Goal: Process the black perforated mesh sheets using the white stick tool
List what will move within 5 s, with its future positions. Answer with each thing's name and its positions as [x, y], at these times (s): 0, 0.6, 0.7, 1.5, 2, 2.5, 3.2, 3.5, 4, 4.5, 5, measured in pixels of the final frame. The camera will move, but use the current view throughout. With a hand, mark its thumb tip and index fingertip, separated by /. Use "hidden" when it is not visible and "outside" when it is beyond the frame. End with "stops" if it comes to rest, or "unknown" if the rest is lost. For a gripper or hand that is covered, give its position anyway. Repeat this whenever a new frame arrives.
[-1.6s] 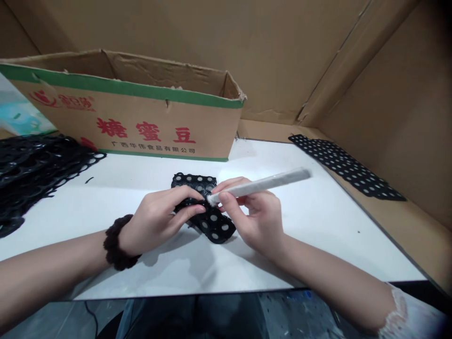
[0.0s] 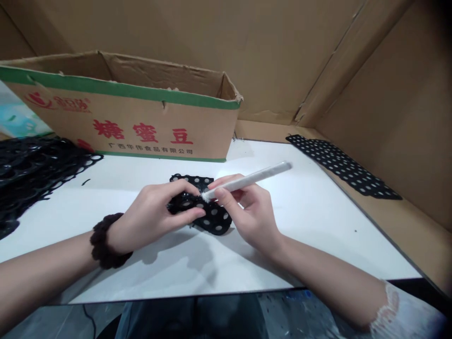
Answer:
white stick tool: [247, 181] [254, 175] [253, 176] [257, 180] [256, 184] [257, 179] [258, 180] [259, 183] [235, 176] [235, 168] [237, 174]
black perforated mesh sheet: [201, 203] [198, 196] [198, 197] [194, 196] [195, 198] [194, 198] stops
left hand: [201, 209]/[196, 198] [198, 200]/[203, 187] [199, 200]/[204, 192] [197, 202]/[197, 197] [198, 205]/[198, 199] [196, 202]/[196, 195] [201, 204]/[198, 198] [200, 205]/[197, 200] [199, 199]/[198, 193] [193, 191]/[190, 188] [195, 195]/[198, 190]
right hand: [215, 189]/[211, 192] [224, 184]/[218, 187] [221, 186]/[216, 188] [222, 188]/[214, 193] [220, 193]/[215, 199] [222, 189]/[216, 194] [223, 189]/[217, 195] [220, 192]/[215, 198] [210, 185]/[208, 193] [214, 174]/[212, 181] [215, 181]/[209, 185]

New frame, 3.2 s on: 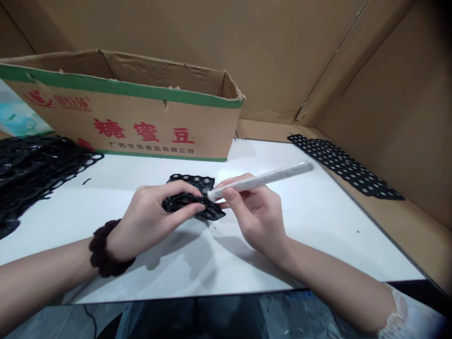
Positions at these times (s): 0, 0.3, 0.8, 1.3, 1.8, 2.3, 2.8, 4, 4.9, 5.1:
white stick tool: [260, 181] [261, 183] [237, 176] [237, 168] [238, 174] [239, 176] [239, 177] [234, 170] [271, 149] [270, 151]
black perforated mesh sheet: [195, 198] [194, 198] [195, 197] [193, 194] [193, 196] [193, 196] [193, 196] [195, 195] [207, 186] [207, 188]
left hand: [202, 204]/[199, 198] [201, 205]/[199, 200] [200, 199]/[199, 193] [194, 191]/[191, 188] [196, 195]/[199, 190] [196, 195]/[195, 195] [197, 195]/[196, 194] [199, 194]/[195, 181] [205, 177]/[206, 168] [204, 177]/[204, 173]
right hand: [225, 189]/[219, 195] [221, 192]/[216, 198] [211, 185]/[209, 193] [216, 174]/[213, 181] [217, 181]/[210, 185] [216, 184]/[208, 188] [216, 185]/[208, 188] [215, 178]/[214, 188] [252, 149]/[245, 156] [251, 150]/[241, 156]

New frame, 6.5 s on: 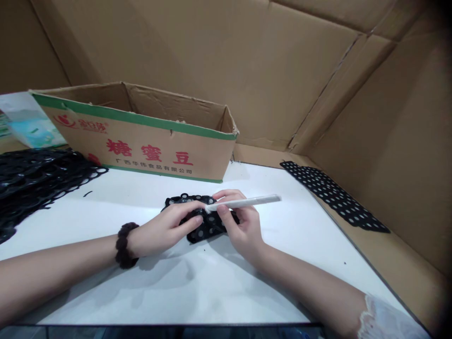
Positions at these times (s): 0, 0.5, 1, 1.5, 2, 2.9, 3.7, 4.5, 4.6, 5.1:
left hand: [204, 217]/[211, 211] [204, 218]/[213, 212] [204, 219]/[206, 221] [202, 217]/[204, 222] [205, 213]/[204, 225] [205, 221]/[205, 225] [203, 220]/[202, 226] [202, 219]/[192, 230] [202, 218]/[193, 228] [205, 222]/[196, 233]

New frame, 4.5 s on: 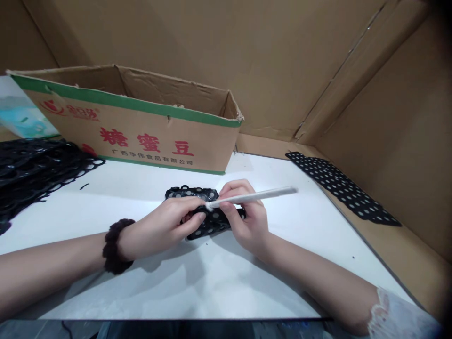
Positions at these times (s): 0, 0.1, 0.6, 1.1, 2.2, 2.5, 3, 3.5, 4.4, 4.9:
white stick tool: [251, 197] [251, 199] [257, 196] [258, 198] [246, 194] [252, 193] [250, 194] [244, 195] [246, 189] [247, 189]
left hand: [203, 213]/[194, 224] [204, 212]/[194, 222] [208, 216]/[198, 228] [208, 217]/[202, 227] [205, 217]/[203, 225] [205, 211]/[203, 212] stops

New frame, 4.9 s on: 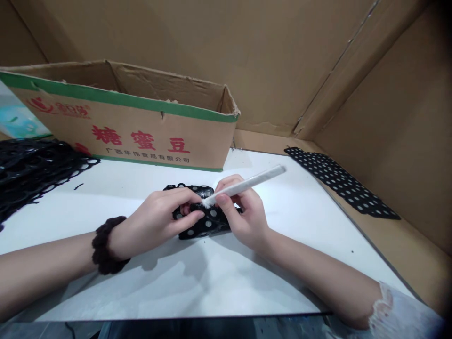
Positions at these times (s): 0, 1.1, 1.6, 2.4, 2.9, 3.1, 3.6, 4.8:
white stick tool: [244, 186] [246, 187] [247, 186] [243, 191] [229, 198] [230, 188] [249, 184] [246, 191]
left hand: [201, 212]/[199, 210] [201, 213]/[199, 211] [201, 213]/[198, 211] [200, 213]/[197, 213] [200, 214]/[199, 213] [200, 211]/[198, 211] [198, 206]/[199, 200] [199, 211]/[198, 209]
right hand: [220, 195]/[218, 200] [219, 195]/[219, 201] [219, 196]/[217, 202] [214, 201]/[213, 209] [207, 206]/[206, 212] [210, 199]/[210, 204] [224, 190]/[221, 194] [221, 198]/[217, 204]

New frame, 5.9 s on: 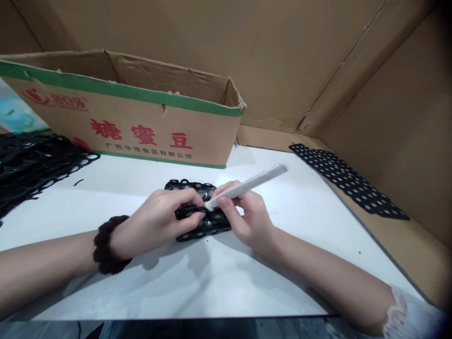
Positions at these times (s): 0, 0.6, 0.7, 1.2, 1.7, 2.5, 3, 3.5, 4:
white stick tool: [246, 186] [239, 181] [242, 181] [247, 177] [252, 180] [253, 185] [254, 188] [251, 189] [247, 190]
left hand: [200, 212]/[200, 211] [201, 207]/[200, 204] [200, 203]/[200, 201] [192, 198]/[192, 195] [200, 204]/[206, 193] [206, 218]/[206, 201] [203, 205]/[201, 201] [203, 210]/[201, 207] [201, 210]/[199, 208]
right hand: [220, 198]/[215, 204] [216, 193]/[213, 197] [224, 183]/[220, 188] [224, 185]/[217, 188] [227, 186]/[220, 190] [225, 189]/[219, 193] [226, 193]/[219, 196] [225, 196]/[217, 201] [220, 198]/[213, 204]

